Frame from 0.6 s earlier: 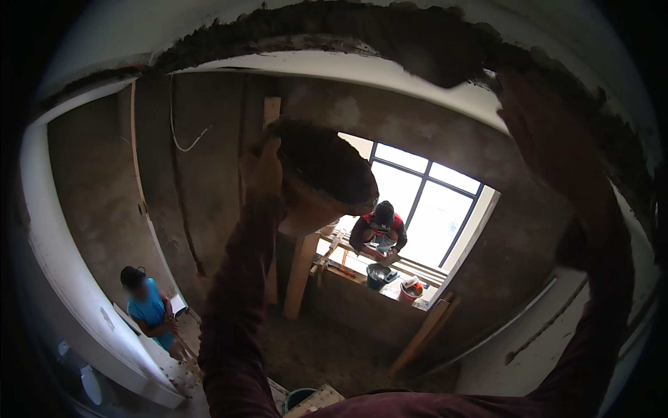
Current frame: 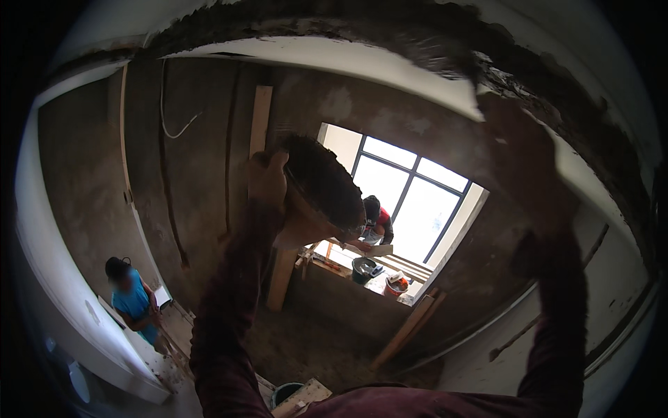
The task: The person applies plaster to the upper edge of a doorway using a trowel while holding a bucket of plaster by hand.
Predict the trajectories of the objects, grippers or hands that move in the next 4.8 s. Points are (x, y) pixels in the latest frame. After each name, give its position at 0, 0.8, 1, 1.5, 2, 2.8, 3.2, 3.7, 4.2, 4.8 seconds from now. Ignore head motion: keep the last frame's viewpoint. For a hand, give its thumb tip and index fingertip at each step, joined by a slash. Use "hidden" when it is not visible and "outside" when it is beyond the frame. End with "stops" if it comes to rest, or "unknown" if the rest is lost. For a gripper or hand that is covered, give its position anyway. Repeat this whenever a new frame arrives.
orange plaster bucket: (316, 192) (300, 228) (325, 226) (335, 249) (351, 346) (344, 354) (361, 356) (361, 346) (334, 338) (259, 335)
metal plastering trowel: (464, 71) (479, 97) (468, 83) (477, 241) (349, 335) (342, 368) (345, 377) (363, 385) (352, 363) (316, 246)
left hand: (282, 154)/(278, 157) (273, 195)/(269, 195) (293, 188)/(289, 189) (305, 221)/(298, 218) (338, 330)/(330, 330) (319, 345)/(314, 341) (344, 351)/(336, 349) (343, 351)/(331, 353) (320, 357)/(311, 361) (237, 345)/(232, 347)
right hand: (487, 121)/(480, 100) (491, 152)/(497, 131) (476, 133)/(480, 112) (463, 252)/(464, 244) (373, 356)/(371, 342) (373, 376)/(370, 370) (373, 388)/(369, 386) (398, 385)/(389, 380) (388, 368)/(371, 360) (391, 229)/(372, 224)

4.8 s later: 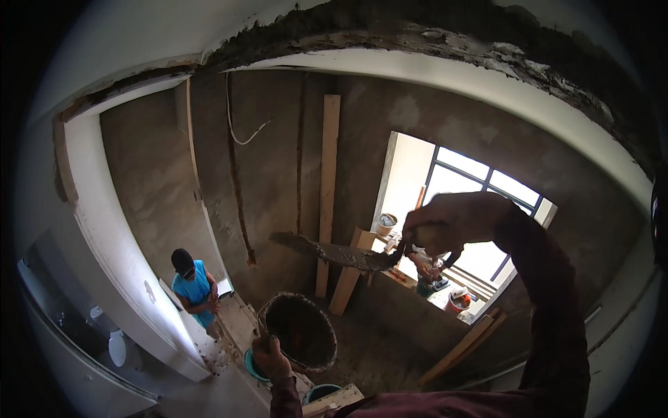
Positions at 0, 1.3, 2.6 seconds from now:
orange plaster bucket: (297, 332) (308, 264) outside
metal plastering trowel: (350, 256) (391, 60) (453, 415)
left hand: (274, 338)/(270, 339) (273, 244)/(273, 244) outside
right hand: (426, 245)/(410, 238) (394, 107)/(405, 93) outside

